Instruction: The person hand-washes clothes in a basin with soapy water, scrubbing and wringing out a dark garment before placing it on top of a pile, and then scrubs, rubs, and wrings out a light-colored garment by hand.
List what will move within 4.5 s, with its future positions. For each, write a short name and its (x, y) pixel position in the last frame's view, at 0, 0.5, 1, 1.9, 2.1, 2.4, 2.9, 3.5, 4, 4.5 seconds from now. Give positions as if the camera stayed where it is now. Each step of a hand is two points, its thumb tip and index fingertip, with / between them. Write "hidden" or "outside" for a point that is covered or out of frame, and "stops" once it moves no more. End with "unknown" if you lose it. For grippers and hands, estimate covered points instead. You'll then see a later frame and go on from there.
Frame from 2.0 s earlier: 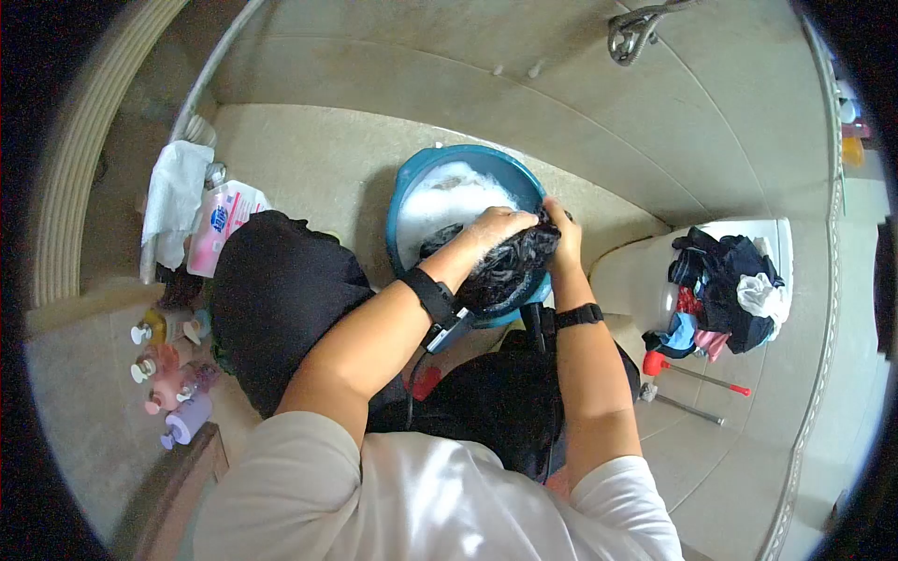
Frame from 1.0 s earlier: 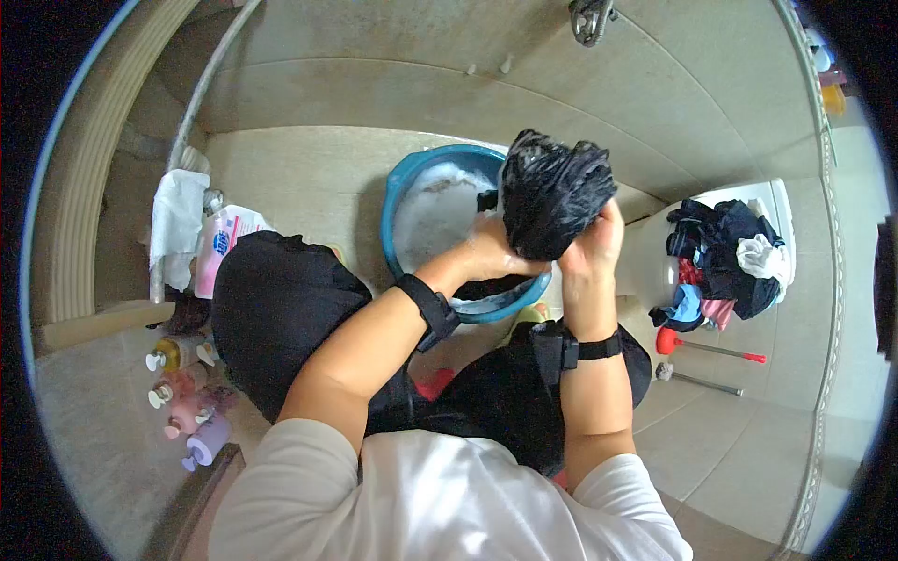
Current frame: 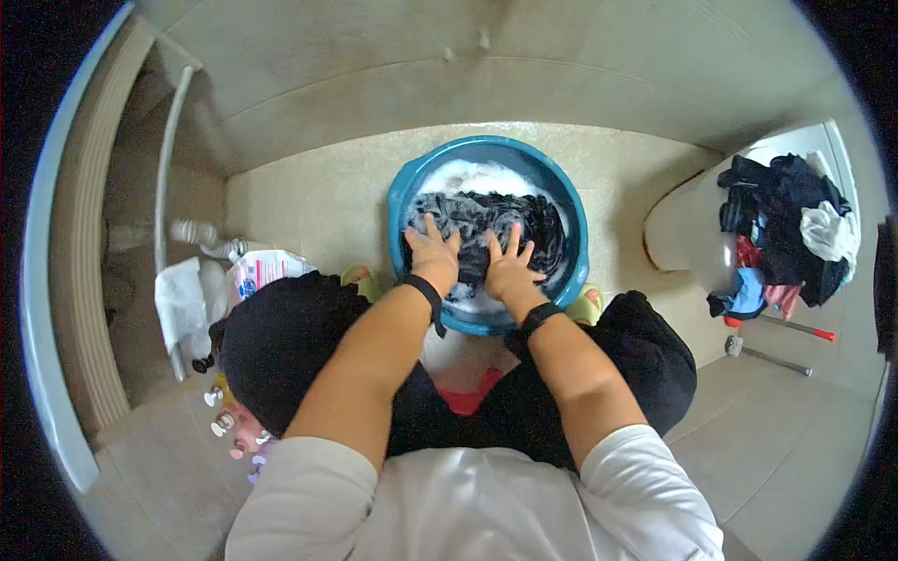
wet black garment: (484, 231) (514, 235) (507, 229) (492, 218) (492, 223) (494, 221) (500, 215) (508, 247) (486, 228) (519, 257)
left hand: (445, 257)/(451, 226) (454, 242)/(450, 237) (493, 217)/(475, 188) (464, 237)/(461, 228) (458, 247)/(454, 241) (459, 246)/(456, 248) (478, 177)/(496, 198) (484, 221)/(523, 222) (455, 210)/(497, 195) (468, 258)/(496, 259)
right hand: (491, 274)/(491, 231) (485, 263)/(485, 248) (505, 208)/(511, 190) (496, 253)/(494, 228) (484, 256)/(483, 248) (477, 257)/(477, 260) (527, 205)/(518, 176) (575, 257)/(520, 273) (526, 278)/(460, 289) (585, 195)/(550, 181)

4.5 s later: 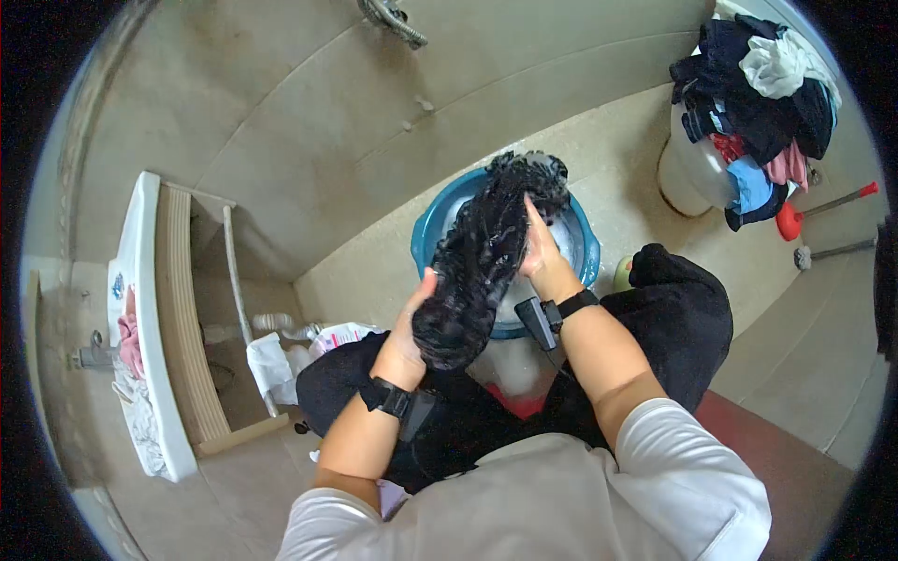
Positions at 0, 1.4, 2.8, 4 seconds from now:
wet black garment: (484, 252) (478, 259) (504, 182) (468, 224)
left hand: (427, 265)/(460, 260) (442, 280)/(456, 289) (450, 241)/(500, 251) (516, 320)/(517, 317)
right hand: (528, 182)/(493, 186) (522, 215)/(490, 206) (506, 186)/(501, 179) (467, 248)/(492, 245)

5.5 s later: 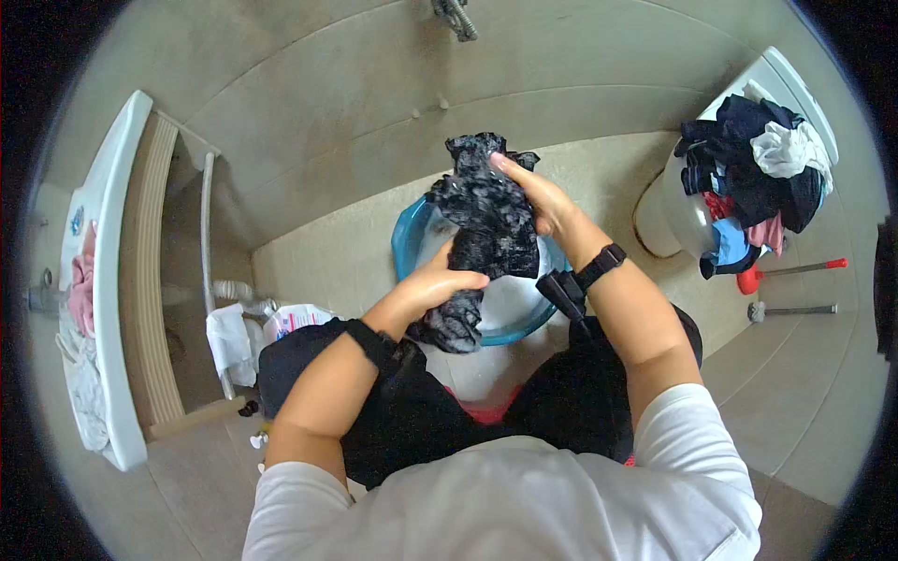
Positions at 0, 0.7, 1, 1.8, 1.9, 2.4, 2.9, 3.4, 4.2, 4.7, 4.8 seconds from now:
wet black garment: (480, 231) (485, 239) (492, 226) (503, 203) (510, 198) (492, 213) (506, 220) (502, 204) (470, 256) (495, 263) (502, 274)
left hand: (485, 270)/(473, 237) (476, 282)/(475, 259) (449, 245)/(453, 244) (431, 195)/(414, 171) (476, 219)/(471, 192) (490, 317)/(491, 311) (464, 244)/(489, 249) (405, 189)/(398, 179) (505, 338)/(504, 329) (474, 336)/(481, 321) (484, 242)/(474, 227)
right hand: (496, 151)/(477, 172) (479, 219)/(496, 204) (504, 186)/(507, 155) (562, 166)/(543, 168) (530, 164)/(508, 170) (493, 170)/(493, 170) (513, 175)/(529, 167) (592, 177)/(578, 173) (447, 214)/(450, 211) (496, 222)/(495, 213) (511, 239)/(507, 214)

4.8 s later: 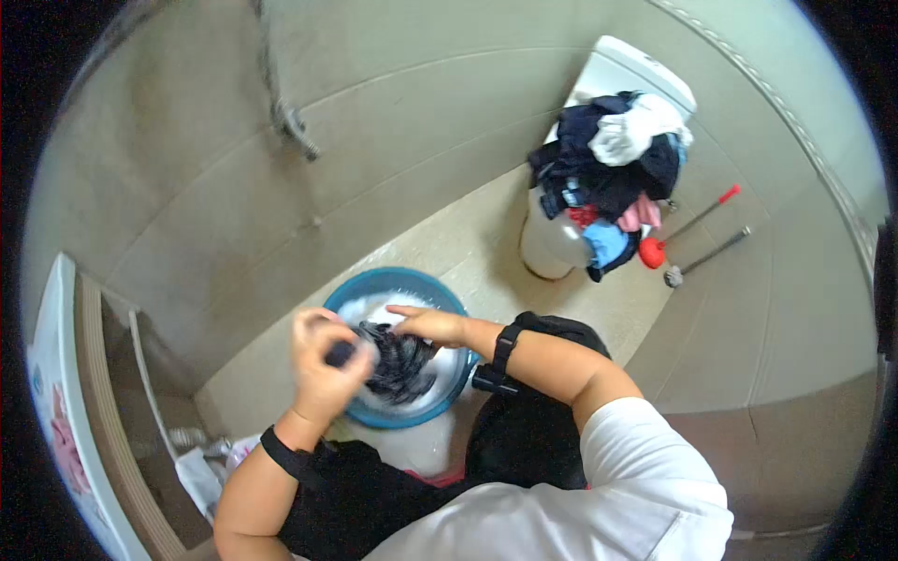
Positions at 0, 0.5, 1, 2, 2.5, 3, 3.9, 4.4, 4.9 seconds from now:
wet black garment: (396, 362) (419, 259) (556, 184) (652, 92) (621, 96) (658, 110) stops
beige garment: hidden hidden hidden hidden hidden hidden (362, 343) (395, 275) (380, 358)
left hand: (363, 346)/(349, 338) (366, 154)/(347, 139) (572, 218)/(568, 208) (631, 179)/(636, 135) (606, 188)/(611, 138) (379, 365)/(357, 334) (360, 390)/(336, 349) (398, 355)/(371, 317) (350, 322)/(356, 317)
right hand: (395, 329)/(389, 307) (414, 310)/(415, 263) (564, 207)/(596, 144) (658, 98)/(651, 71) (634, 107)/(636, 77) (407, 324)/(403, 287) (372, 322)/(357, 311) (403, 273)/(378, 236) (420, 337)/(415, 312)

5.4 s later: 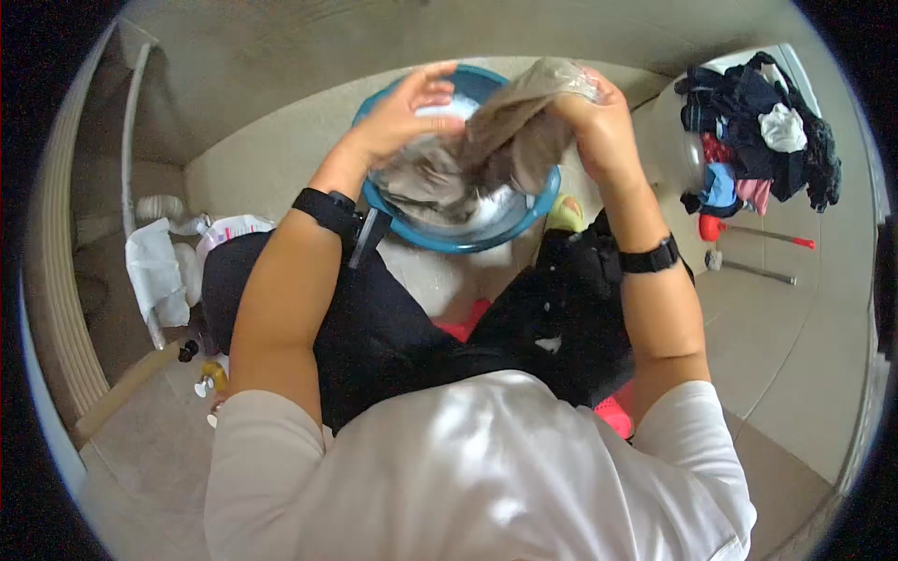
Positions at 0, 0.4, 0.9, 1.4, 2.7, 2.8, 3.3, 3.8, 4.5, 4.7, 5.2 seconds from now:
beige garment: (491, 140) (512, 111) (436, 118) (471, 169) (496, 127) (513, 120) (455, 108) (502, 122) (447, 151) (452, 130) (453, 154)
left hand: (457, 120)/(456, 81) (449, 126)/(448, 100) (415, 67)/(462, 87) (471, 123)/(484, 128) (432, 103)/(434, 122) (427, 98)/(463, 124) (440, 60)/(452, 68) (450, 105)/(416, 64) (419, 68)/(420, 65) (380, 56)/(376, 35) (383, 59)/(388, 48)
right hand: (545, 94)/(539, 71) (606, 84)/(606, 59) (427, 155)/(423, 128) (467, 105)/(461, 98) (521, 112)/(532, 58) (556, 83)/(567, 37) (431, 179)/(463, 128) (557, 111)/(538, 89) (500, 151)/(520, 155) (553, 116)/(548, 114) (566, 161)/(564, 153)

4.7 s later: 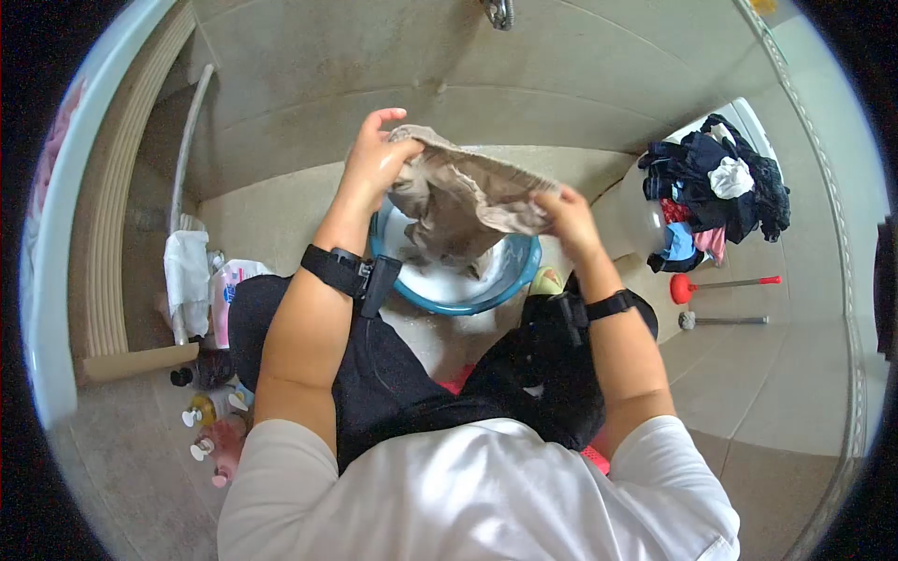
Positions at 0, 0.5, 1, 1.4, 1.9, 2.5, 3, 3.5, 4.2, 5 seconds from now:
beige garment: (463, 201) (464, 218) (513, 240) (473, 245) (501, 211) (479, 221) (459, 194) (468, 210) (469, 215) (476, 184)
left hand: (421, 137)/(417, 120) (419, 139)/(420, 131) (447, 273)/(465, 227) (438, 172)/(450, 173) (470, 177)/(496, 180) (478, 171)/(491, 178) (452, 154)/(467, 166) (447, 156)/(462, 165) (429, 137)/(463, 158) (486, 169)/(495, 168)
right hand: (537, 192)/(533, 191) (547, 225)/(545, 219) (597, 204)/(581, 191) (523, 293)/(529, 251) (542, 170)/(543, 144) (479, 169)/(480, 176) (440, 185)/(449, 174) (476, 166)/(472, 153) (461, 194)/(471, 157) (496, 158)/(501, 157)

